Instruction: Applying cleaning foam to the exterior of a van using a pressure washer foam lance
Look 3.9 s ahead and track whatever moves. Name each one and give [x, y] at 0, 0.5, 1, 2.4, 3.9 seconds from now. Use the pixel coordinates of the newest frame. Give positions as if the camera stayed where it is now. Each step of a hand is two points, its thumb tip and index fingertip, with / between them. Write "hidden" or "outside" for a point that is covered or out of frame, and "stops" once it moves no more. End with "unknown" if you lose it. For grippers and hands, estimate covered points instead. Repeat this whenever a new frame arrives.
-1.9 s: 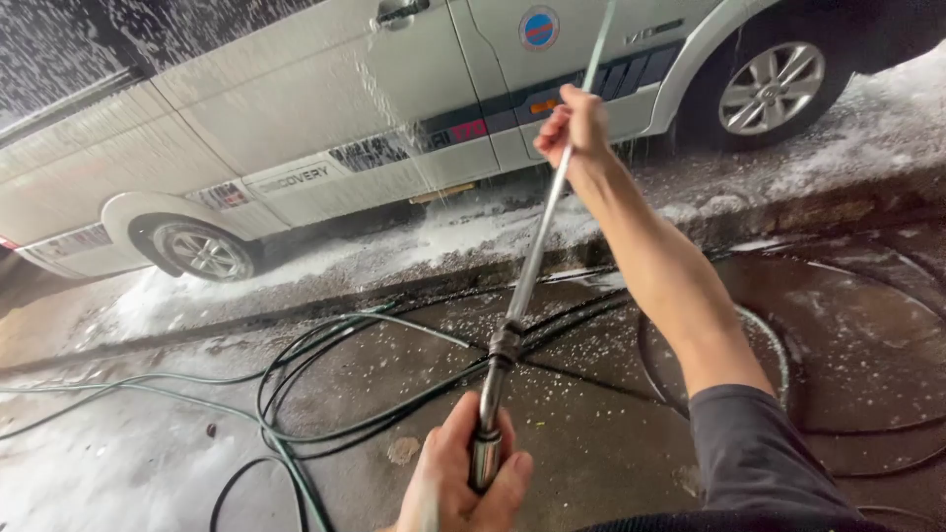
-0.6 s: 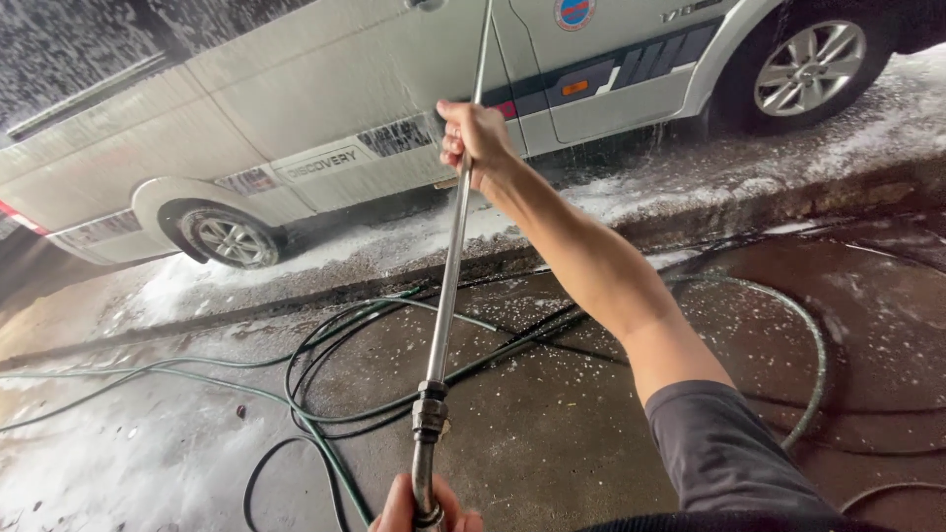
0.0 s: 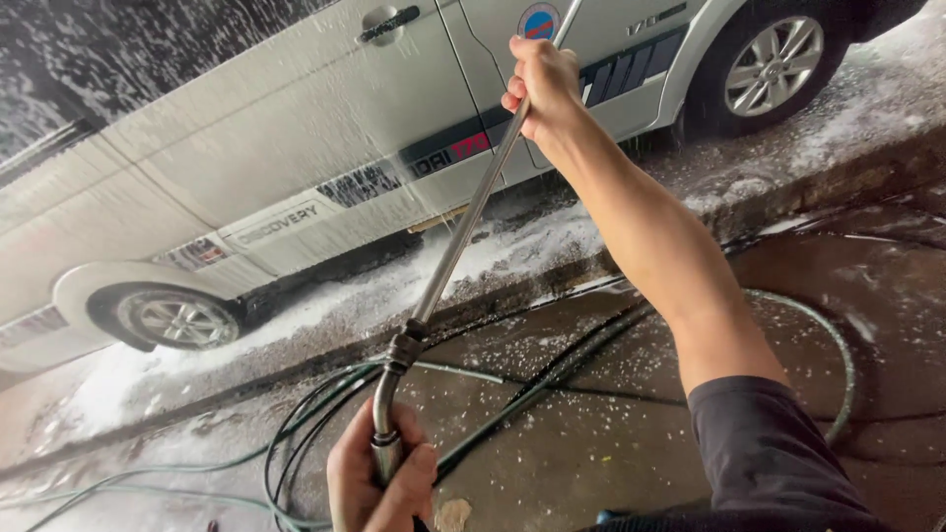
metal pressure washer lance: [476, 210] [359, 169] [341, 178] outside outside
left hand: [430, 447]/[417, 441] [290, 342]/[294, 337] [249, 316]/[249, 315] [241, 146]/[230, 158] [208, 159]/[205, 160]
right hand: [509, 45]/[527, 55] [420, 29]/[421, 53] [428, 61]/[418, 76] outside unknown

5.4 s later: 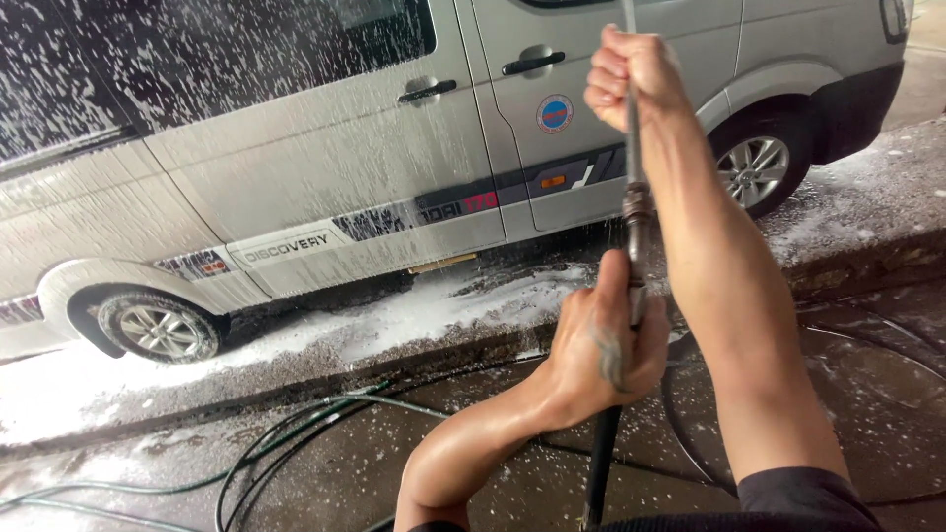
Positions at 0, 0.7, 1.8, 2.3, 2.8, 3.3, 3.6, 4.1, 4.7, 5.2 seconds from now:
metal pressure washer lance: [633, 145] [637, 191] [561, 222] [498, 237] [360, 370] [424, 440] [384, 447] [346, 422] [292, 399] [272, 391]
left hand: [648, 304]/[635, 304] [670, 338]/[657, 346] [572, 396]/[557, 403] [481, 409]/[467, 420] outside outside outside outside [208, 515]/[191, 523] [182, 497]/[165, 504]
right hand: [600, 32]/[617, 49] [613, 90]/[628, 107] [553, 116]/[559, 122] [515, 143]/[518, 153] [383, 237]/[388, 264] [454, 361]/[445, 363] [397, 412]/[397, 418] [364, 410]/[360, 412] [320, 395]/[313, 396] [292, 391]/[285, 393]

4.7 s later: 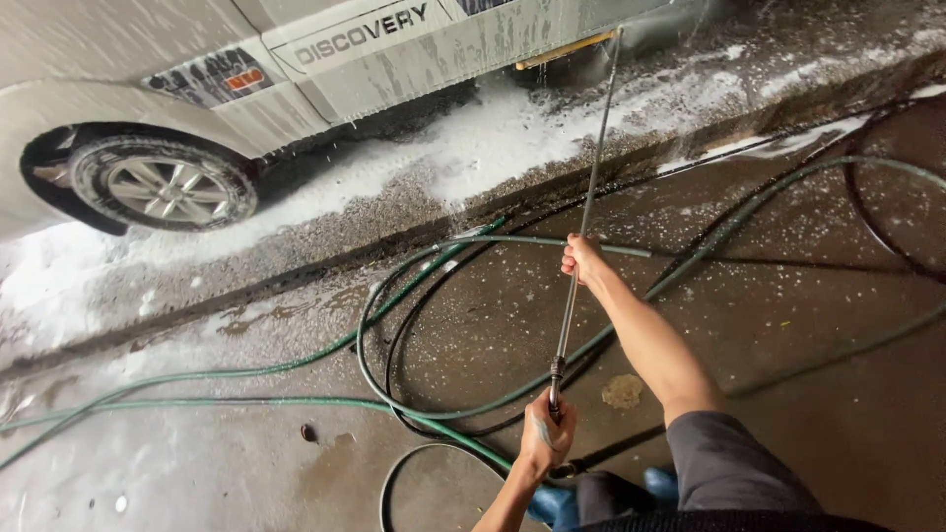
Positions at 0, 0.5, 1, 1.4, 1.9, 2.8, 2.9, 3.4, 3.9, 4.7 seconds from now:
metal pressure washer lance: [581, 248] [505, 242] [434, 229] [376, 245] [318, 259] [341, 267] [340, 265] [338, 272] [350, 276] [357, 269]
left hand: [571, 404]/[558, 417] [468, 384]/[453, 396] [375, 371]/[361, 380] [309, 375]/[290, 387] [261, 382]/[250, 391] [299, 335]/[303, 347] [299, 336]/[303, 348] [296, 341]/[302, 353] [298, 343]/[303, 354] [306, 329]/[309, 343]
right hand: [569, 238]/[567, 241] [500, 239]/[499, 243] [423, 244]/[417, 249] [364, 258]/[357, 261] [308, 268]/[297, 275] [343, 268]/[337, 275] [339, 269]/[335, 275] [338, 275]/[333, 279] [347, 280]/[341, 286] [355, 271]/[351, 276]

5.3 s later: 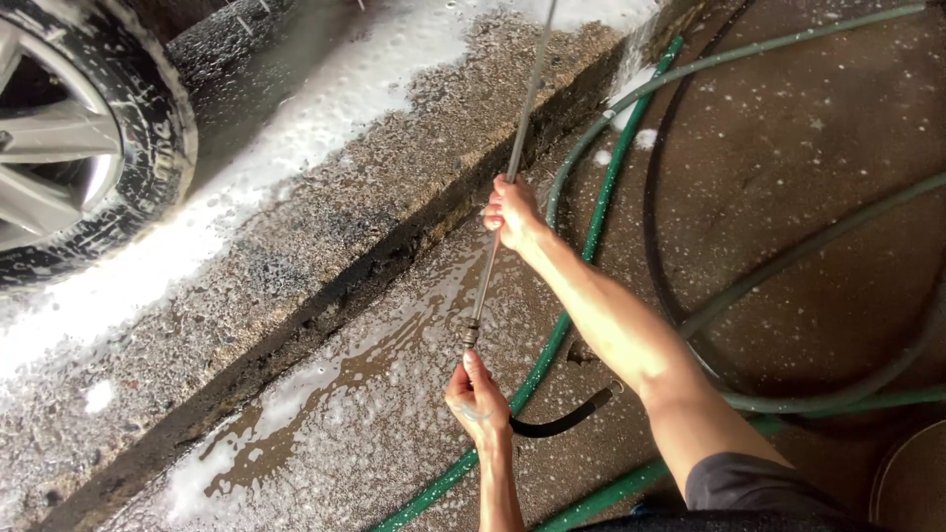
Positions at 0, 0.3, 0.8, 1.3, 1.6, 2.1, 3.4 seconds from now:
metal pressure washer lance: [516, 160] [536, 150] [529, 156] [544, 170] [526, 187] [485, 194] [816, 160]
left hand: [467, 358]/[489, 384] [478, 354]/[500, 381] [476, 365]/[494, 388] [477, 380]/[495, 400] [492, 418]/[513, 422] [470, 431]/[491, 449] unknown
right hand: [493, 181]/[493, 187] [514, 172]/[512, 178] [506, 188]/[503, 196] [519, 196]/[516, 212] [504, 216]/[497, 227] [465, 227]/[464, 244] [819, 301]/[798, 339]

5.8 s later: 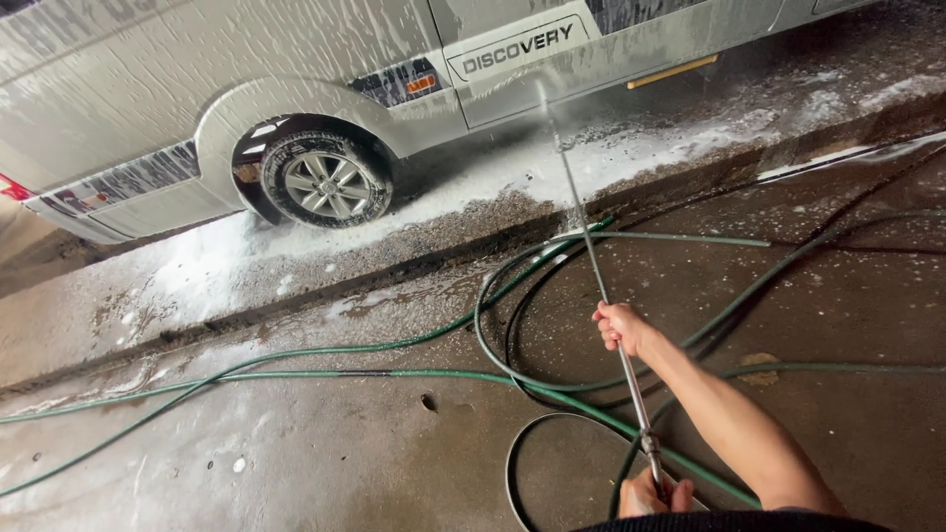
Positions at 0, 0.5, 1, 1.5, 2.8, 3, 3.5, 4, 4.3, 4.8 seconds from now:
metal pressure washer lance: [605, 296] [696, 234] [679, 276] [809, 200] outside [890, 152] outside outside outside outside
left hand: [686, 482]/[673, 504] [698, 397]/[706, 401] [842, 444]/[829, 466] outside outside outside outside outside outside outside
right hand: [599, 306]/[596, 319] [669, 231]/[670, 239] [620, 254]/[629, 261] [708, 202]/[729, 202] [812, 114]/[833, 104] [741, 165]/[736, 162] [792, 126]/[801, 111] outside outside [839, 62]/[860, 52]

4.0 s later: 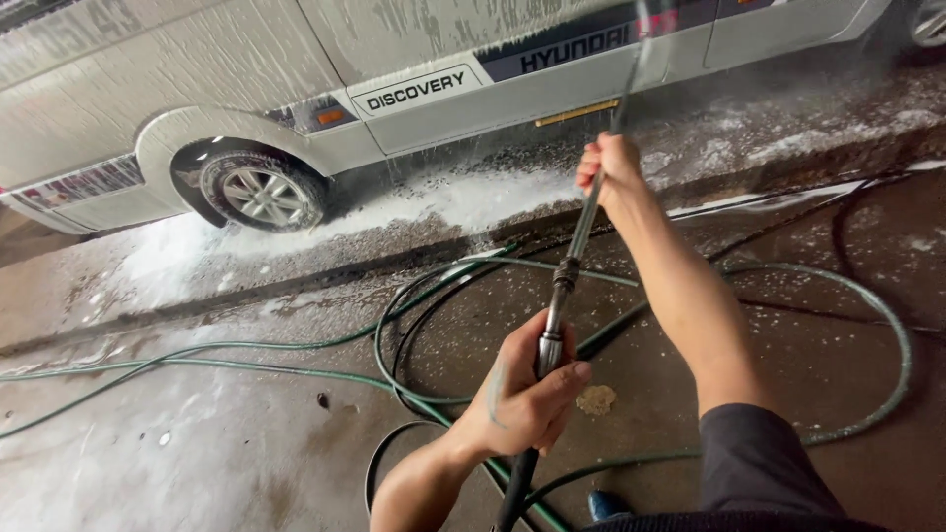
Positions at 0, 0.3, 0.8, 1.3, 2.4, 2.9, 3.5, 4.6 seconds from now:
metal pressure washer lance: [594, 195] [630, 168] [434, 246] [342, 307] [559, 203] [360, 310] [418, 297] [491, 221]
left hand: [595, 365]/[567, 363] [614, 319]/[592, 322] [463, 435]/[442, 443] outside [543, 438]/[510, 434] outside outside [534, 500]/[506, 487]
right hand: [598, 142]/[596, 146] [637, 126]/[639, 121] [439, 200]/[434, 199] [341, 257]/[334, 255] [567, 142]/[570, 129] [358, 236]/[362, 237] [397, 213]/[405, 215] [482, 122]/[488, 117]

